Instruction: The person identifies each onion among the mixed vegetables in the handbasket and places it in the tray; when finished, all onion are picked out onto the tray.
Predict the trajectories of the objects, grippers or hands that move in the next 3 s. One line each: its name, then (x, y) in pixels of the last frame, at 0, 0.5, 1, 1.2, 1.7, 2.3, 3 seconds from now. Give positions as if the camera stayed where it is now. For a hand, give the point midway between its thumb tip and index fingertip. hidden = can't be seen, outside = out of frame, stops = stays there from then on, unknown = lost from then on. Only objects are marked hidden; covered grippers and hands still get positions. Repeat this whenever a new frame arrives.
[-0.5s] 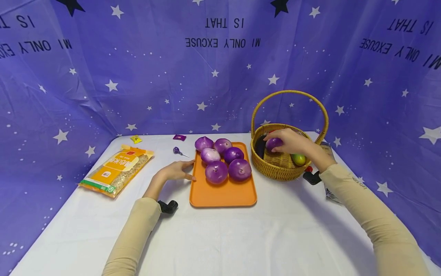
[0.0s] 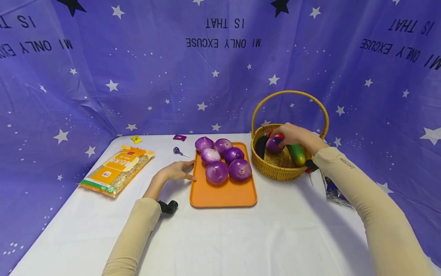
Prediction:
purple onion: (275, 145) (274, 146) (275, 148) (275, 147) (271, 143) (262, 150) (235, 186)
right hand: (275, 143) (274, 142) (271, 144) (272, 144) (269, 141) (262, 148) (234, 183)

